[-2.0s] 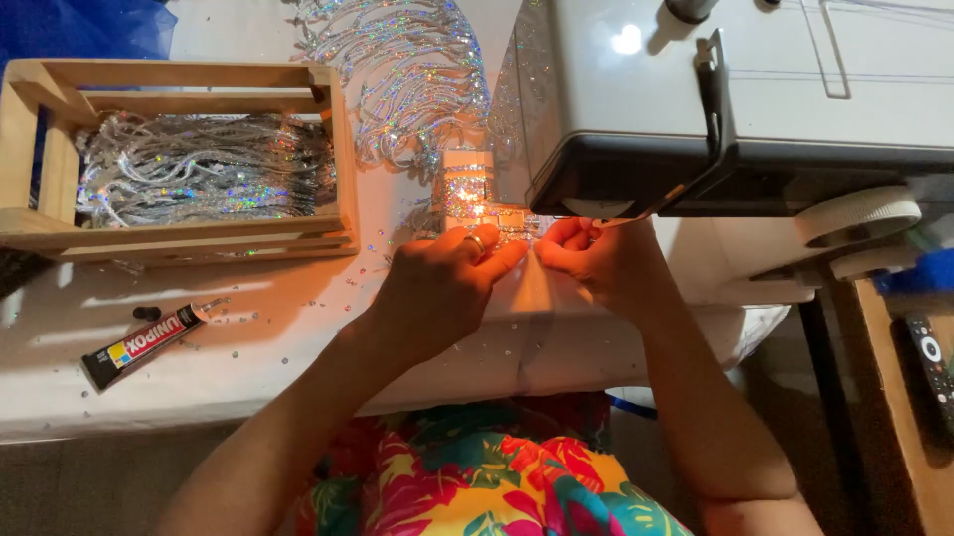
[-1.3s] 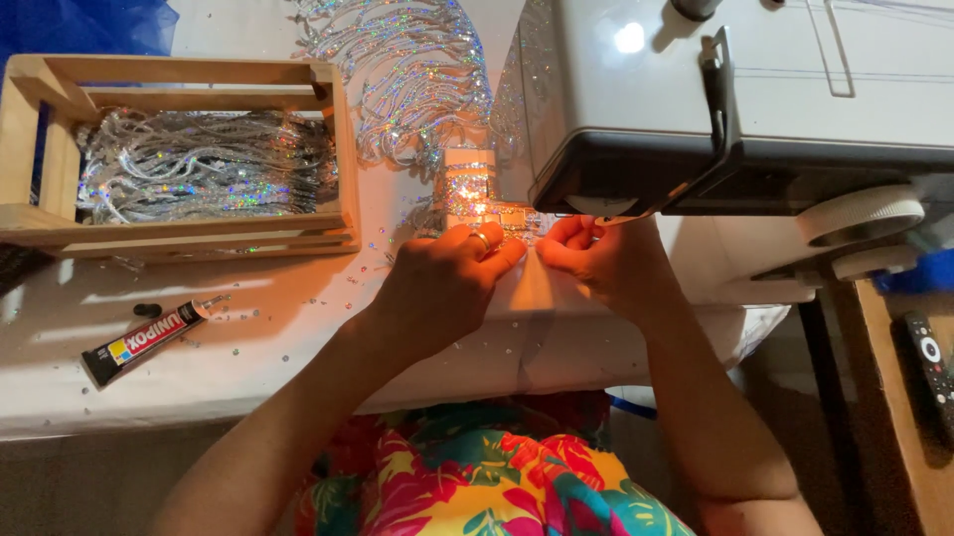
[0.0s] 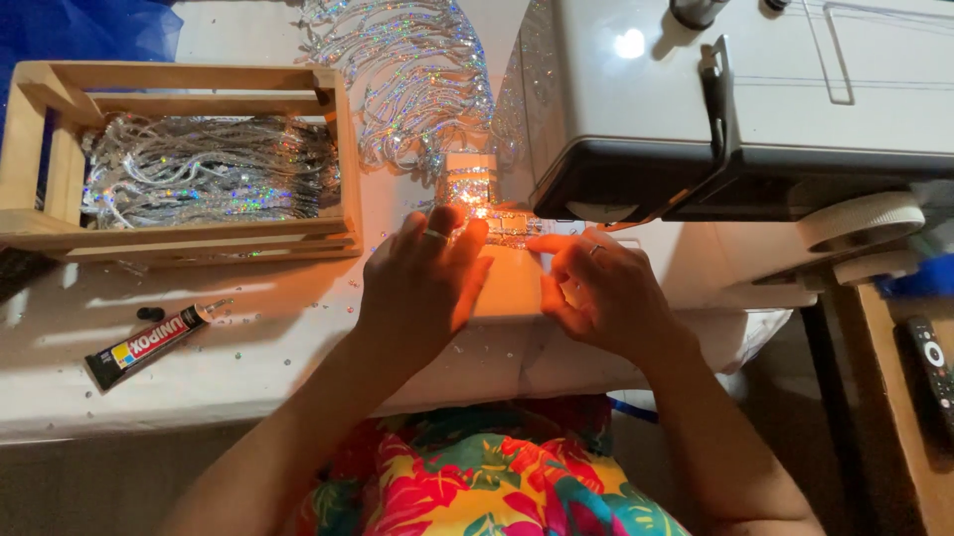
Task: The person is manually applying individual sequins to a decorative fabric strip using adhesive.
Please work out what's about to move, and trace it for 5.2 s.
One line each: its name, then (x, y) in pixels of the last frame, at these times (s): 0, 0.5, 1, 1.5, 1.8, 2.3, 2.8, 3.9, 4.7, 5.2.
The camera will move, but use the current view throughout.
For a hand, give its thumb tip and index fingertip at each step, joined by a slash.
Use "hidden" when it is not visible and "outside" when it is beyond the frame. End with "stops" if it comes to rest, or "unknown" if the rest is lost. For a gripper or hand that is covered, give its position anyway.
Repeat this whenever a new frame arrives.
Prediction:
silver sequin strand: (504, 241) (532, 232) stops
left hand: (480, 258)/(478, 229) (529, 295)/(529, 254) (525, 292)/(528, 249) (529, 291)/(527, 250) stops
right hand: (543, 272)/(554, 278) (557, 274)/(566, 274) (559, 265)/(568, 265) (551, 274)/(560, 267) (548, 268)/(556, 271) (550, 269)/(554, 262) (590, 222)/(603, 247) (575, 249)/(579, 242) (557, 261)/(548, 240) (556, 270)/(548, 255)

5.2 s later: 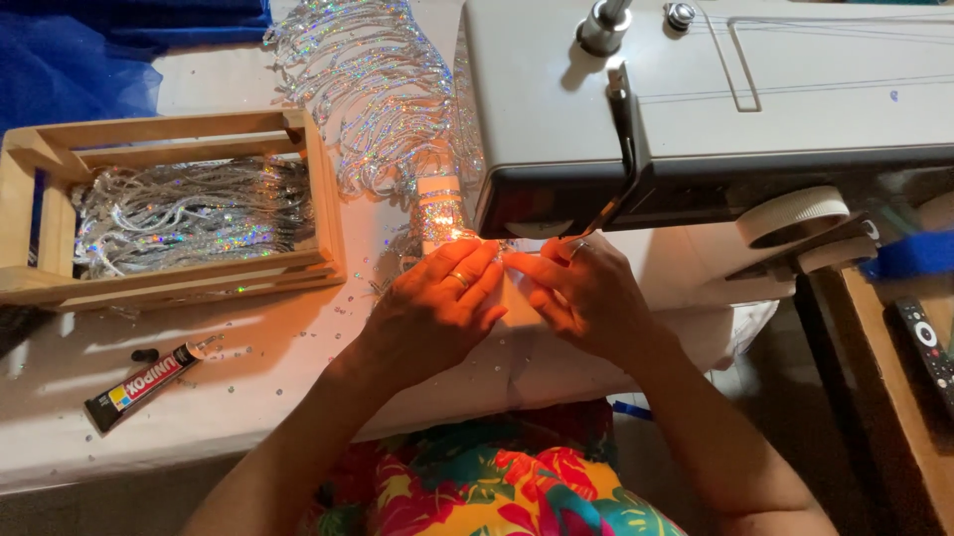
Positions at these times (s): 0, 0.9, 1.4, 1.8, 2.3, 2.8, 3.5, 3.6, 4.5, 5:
silver sequin strand: (501, 252) (502, 250) (503, 252) (501, 252) (498, 250) (496, 255) (465, 266) stops
left hand: (505, 304)/(498, 264) (505, 304)/(498, 264) (505, 304)/(498, 264) (506, 304)/(499, 264) (504, 303)/(499, 265) (501, 313)/(498, 281) (195, 323)/(212, 321) (119, 230)/(119, 186) (207, 197)/(212, 200) (133, 152)/(131, 154)
right hand: (527, 282)/(520, 268) (527, 281)/(522, 260) (529, 281)/(530, 257) (525, 276)/(523, 261) (528, 273)/(516, 245) (581, 265)/(556, 254) (625, 269)/(636, 269) (627, 281)/(639, 281) (712, 252)/(681, 303) (711, 282)/(685, 314)

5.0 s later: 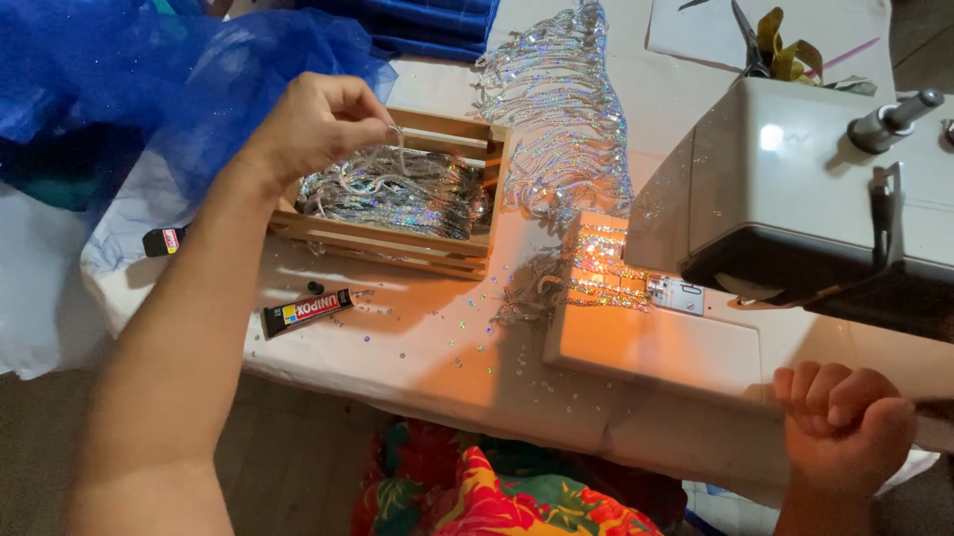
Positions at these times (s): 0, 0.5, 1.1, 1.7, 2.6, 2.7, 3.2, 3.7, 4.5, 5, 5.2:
silver sequin strand: (400, 152) (467, 269) (498, 344) (547, 361) (617, 385) (625, 374) (642, 314) (640, 314) (637, 314) (625, 315) (601, 310)
left hand: (388, 131)/(386, 133) (448, 249)/(455, 249) (494, 321)/(500, 325) (571, 402)/(569, 384) (605, 393)/(613, 387) (618, 370)/(615, 368) (614, 312)/(615, 321) (613, 311)/(609, 324) (611, 314)/(609, 324) (612, 312)/(604, 308) (568, 287)/(569, 287)
right hand: (886, 399)/(837, 423) (557, 425)/(570, 356) (554, 379)/(543, 368) (590, 413)/(571, 402) (648, 404)/(704, 402) (654, 385)/(705, 396) (676, 317)/(706, 344) (672, 324)/(700, 339) (678, 337)/(668, 327) (675, 336)/(661, 323) (672, 336)/(661, 322)

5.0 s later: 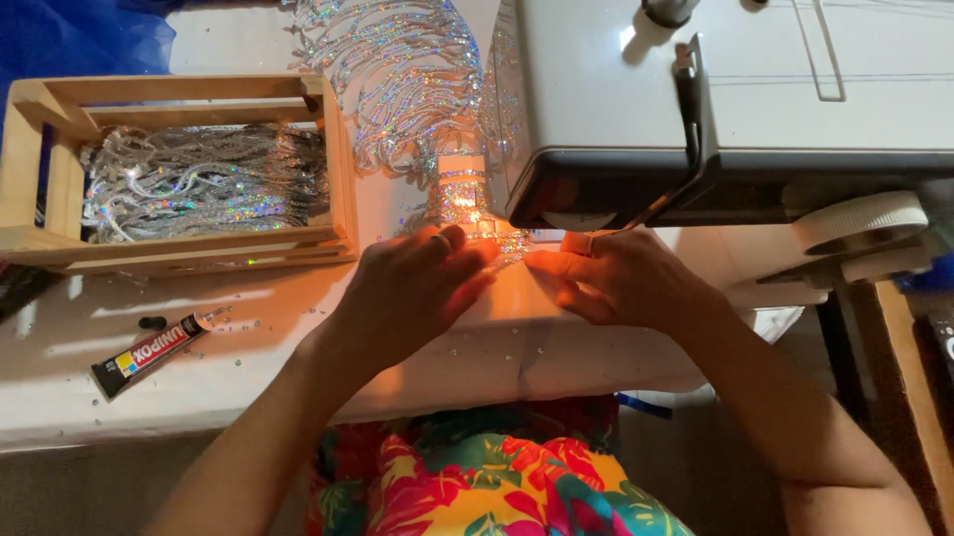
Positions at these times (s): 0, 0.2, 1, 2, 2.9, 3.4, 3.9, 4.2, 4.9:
silver sequin strand: (507, 261) (481, 263) (497, 254) (489, 260) stops
silver sequin strand: hidden hidden hidden hidden hidden hidden (67, 148) (346, 258) (496, 334)
left hand: (484, 265)/(474, 264) (430, 251)/(429, 251) (524, 346)/(483, 311) (425, 343)/(436, 338) (284, 169)/(283, 170) (288, 166)/(283, 161) (58, 99)/(42, 83) (321, 271)/(306, 283) (470, 338)/(465, 340)
right hand: (555, 272)/(539, 262) (551, 273)/(538, 262) (558, 281)/(539, 261) (659, 243)/(674, 246) (721, 275)/(720, 317) (719, 239)/(716, 250) (763, 288)/(754, 328) (599, 330)/(597, 325) (516, 336)/(518, 335)

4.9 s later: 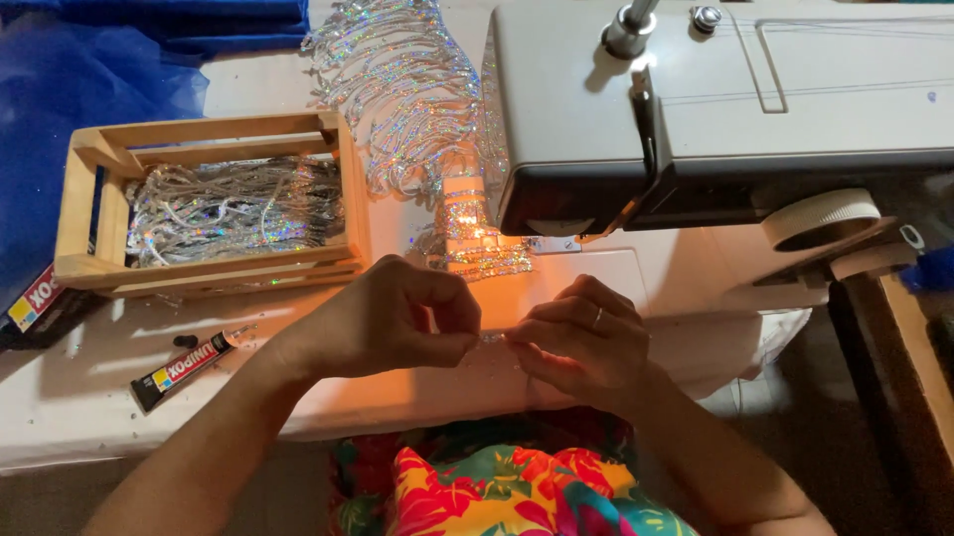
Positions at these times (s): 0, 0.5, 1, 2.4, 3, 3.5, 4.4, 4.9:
silver sequin strand: (492, 338) (516, 278) (520, 276) (516, 275) (517, 272) (508, 271) (495, 276) (489, 279)
left hand: (467, 343)/(464, 345) (481, 291)/(494, 288) (478, 296)/(512, 283) (481, 294)/(515, 279) (481, 296)/(514, 282) (480, 296)/(515, 281) (498, 317)/(494, 307) (517, 334)/(505, 317)
right hand: (510, 340)/(511, 337) (550, 279)/(559, 276) (545, 278)/(556, 275) (550, 289)/(546, 278) (548, 289)/(544, 275) (555, 288)/(553, 280) (547, 291)/(552, 282) (598, 283)/(598, 280)

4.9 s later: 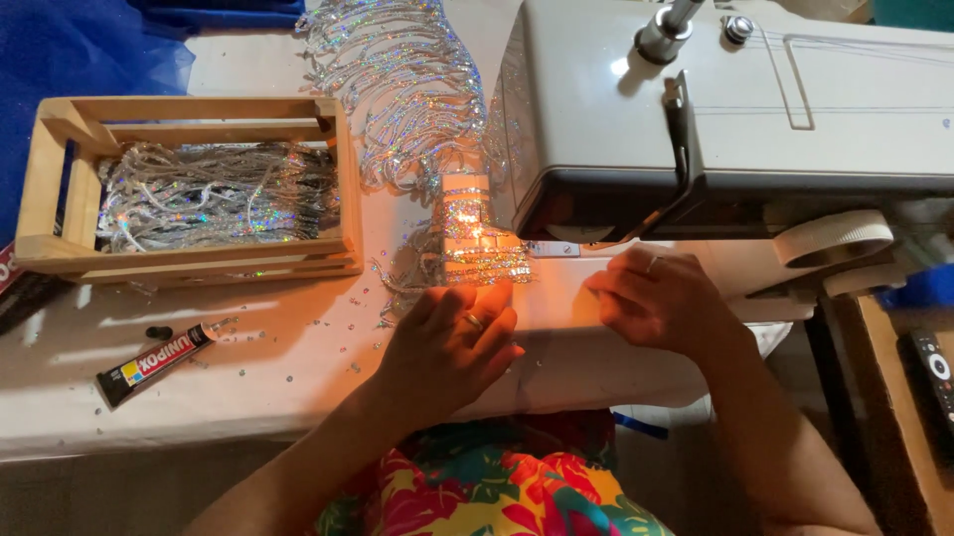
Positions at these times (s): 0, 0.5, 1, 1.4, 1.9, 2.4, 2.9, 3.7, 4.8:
silver sequin strand: hidden hidden hidden (257, 156) (351, 371) (373, 359) (367, 355) (510, 386) (529, 378)
left hand: (516, 339)/(504, 320) (291, 218)/(312, 207) (281, 192)/(248, 195) (251, 157)/(236, 166) (364, 345)/(333, 341) (370, 361)/(338, 361) (370, 377)/(340, 375) (497, 389)/(494, 385) (527, 393)/(513, 381)
right hand: (596, 289)/(596, 286) (644, 381)/(660, 377) (609, 385)/(596, 361) (674, 374)/(672, 388) (481, 391)/(442, 341) (454, 366)/(435, 360) (440, 371)/(438, 375) (527, 389)/(529, 378) (525, 384)/(549, 379)

